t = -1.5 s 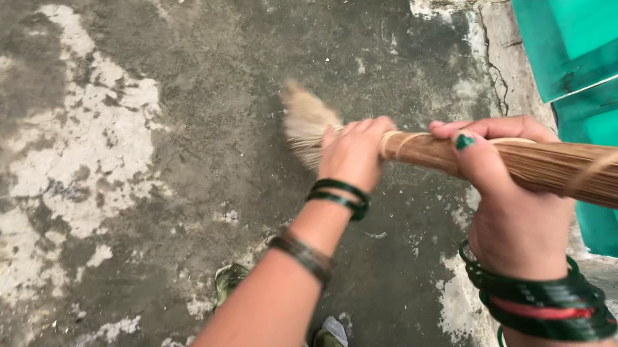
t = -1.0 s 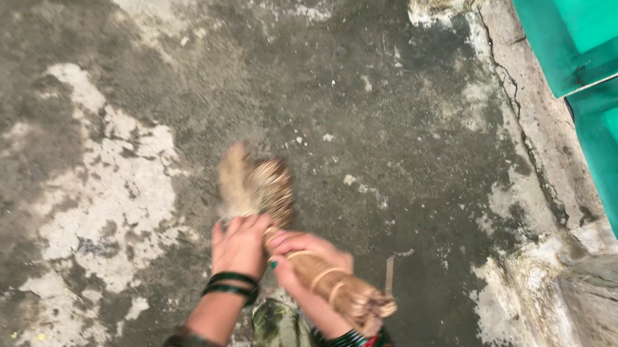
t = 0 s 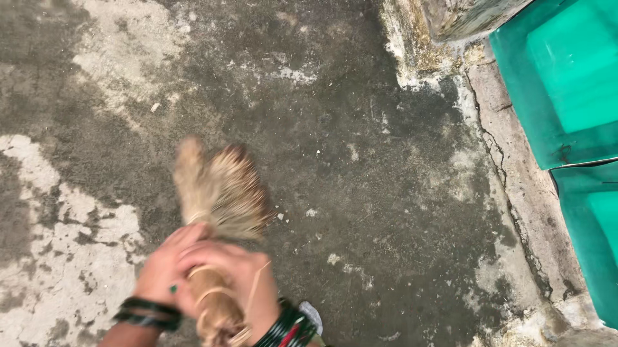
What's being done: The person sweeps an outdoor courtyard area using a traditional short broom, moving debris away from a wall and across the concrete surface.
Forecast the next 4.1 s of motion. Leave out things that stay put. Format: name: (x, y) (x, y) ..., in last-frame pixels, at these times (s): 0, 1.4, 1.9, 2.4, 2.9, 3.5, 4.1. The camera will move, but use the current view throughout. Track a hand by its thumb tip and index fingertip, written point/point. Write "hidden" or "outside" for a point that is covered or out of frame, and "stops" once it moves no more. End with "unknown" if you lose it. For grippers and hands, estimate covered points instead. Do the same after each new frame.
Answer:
short straw broom: (203, 253) outside outside outside outside (232, 50) (354, 62)
left hand: (207, 254)/(207, 225) outside (85, 11)/outside (16, 18)/(15, 11) outside (223, 95)/(231, 51) (361, 82)/(363, 71)
right hand: (187, 282)/(189, 262) outside outside outside outside (220, 49)/(226, 32) (343, 56)/(348, 42)

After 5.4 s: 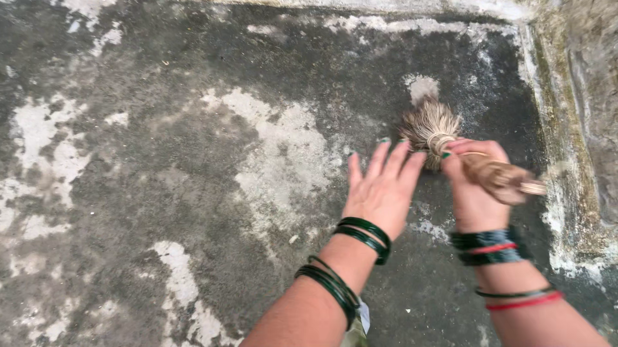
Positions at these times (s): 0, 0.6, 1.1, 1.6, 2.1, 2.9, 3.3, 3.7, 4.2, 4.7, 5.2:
short straw broom: (454, 154) (275, 160) outside (211, 78) outside outside outside outside (55, 46) outside (14, 73)
left hand: (388, 190)/(414, 150) (261, 181)/(257, 139) (378, 60)/(375, 5) (218, 122)/(213, 88) outside outside outside outside (88, 69)/(82, 60) outside (54, 96)/(49, 95)
right hand: (444, 151)/(455, 144) (306, 152)/(311, 139) outside (179, 66)/(191, 54) outside outside outside outside (28, 21)/(20, 10) outside outside

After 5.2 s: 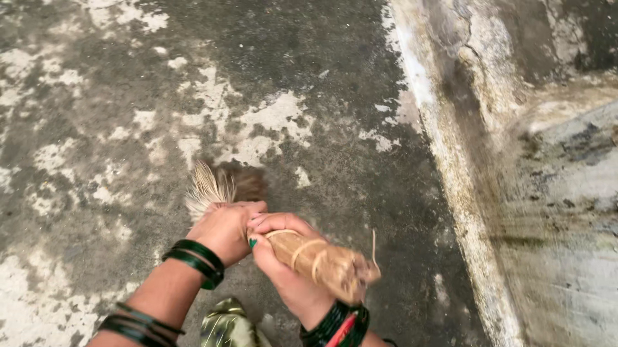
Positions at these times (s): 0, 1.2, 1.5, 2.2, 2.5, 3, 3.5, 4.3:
short straw broom: (256, 231) outside outside outside outside outside outside outside
left hand: (259, 232)/(261, 224) (40, 211)/(23, 186) outside outside outside outside outside outside
right hand: (258, 244)/(259, 235) outside outside outside outside outside outside unknown

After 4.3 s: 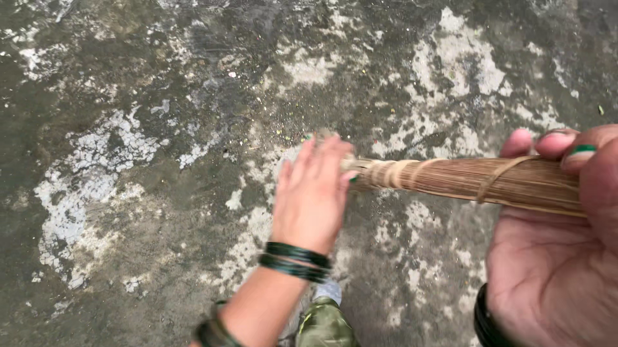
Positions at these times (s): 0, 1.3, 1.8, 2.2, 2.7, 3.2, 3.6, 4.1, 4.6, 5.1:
short straw broom: (396, 174) (250, 4) (309, 36) outside (240, 14) outside (383, 101) (479, 6) (419, 66) outside
left hand: (353, 176)/(352, 143) (239, 53)/(238, 21) (307, 78)/(308, 71) (311, 1)/outside (239, 46)/(235, 29) (321, 29)/(325, 7) (365, 127)/(365, 117) (419, 64)/(430, 41) (393, 98)/(398, 84) outside
right hand: (586, 163)/(573, 193) outside outside unknown

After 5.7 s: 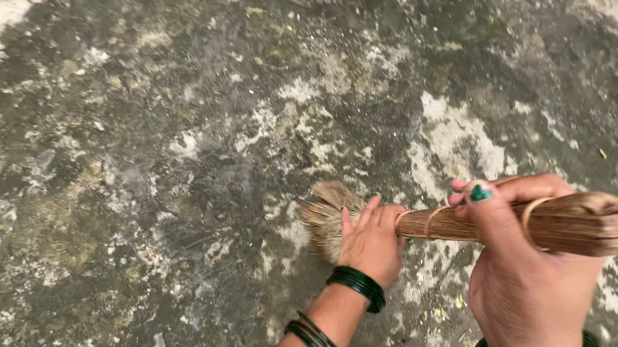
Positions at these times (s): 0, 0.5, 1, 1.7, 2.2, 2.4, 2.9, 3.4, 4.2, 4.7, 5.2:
short straw broom: (413, 224) (181, 119) (320, 51) (77, 55) outside outside (249, 44) outside (462, 68) (371, 126) (522, 40)
left hand: (386, 235)/(396, 213) (179, 141)/(170, 120) (315, 94)/(315, 75) (94, 85)/(75, 65) (213, 15)/outside outside (244, 73)/(248, 66) (266, 17)/(274, 1) (433, 74)/(448, 69) (343, 137)/(350, 139) (455, 77)/(493, 73)
right hand: (476, 187)/(488, 198) (206, 92)/(208, 80) outside (80, 31)/(90, 18) outside outside outside outside unknown

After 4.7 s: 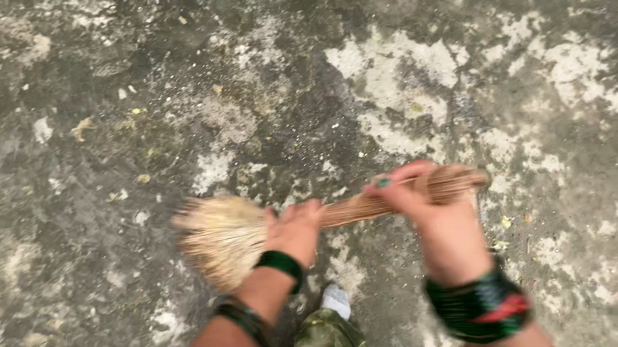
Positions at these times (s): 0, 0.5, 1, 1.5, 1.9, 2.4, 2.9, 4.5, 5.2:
short straw broom: (335, 213) (475, 58) (191, 139) outside outside (227, 1) outside outside outside
left hand: (309, 220)/(315, 208) (393, 119)/(432, 73) (186, 153)/(194, 153) outside (22, 127)/(10, 110) (241, 32)/(261, 21) (164, 16)/outside outside outside
right hand: (384, 187)/(392, 185) outside (206, 99)/(210, 97) outside outside outside outside unknown

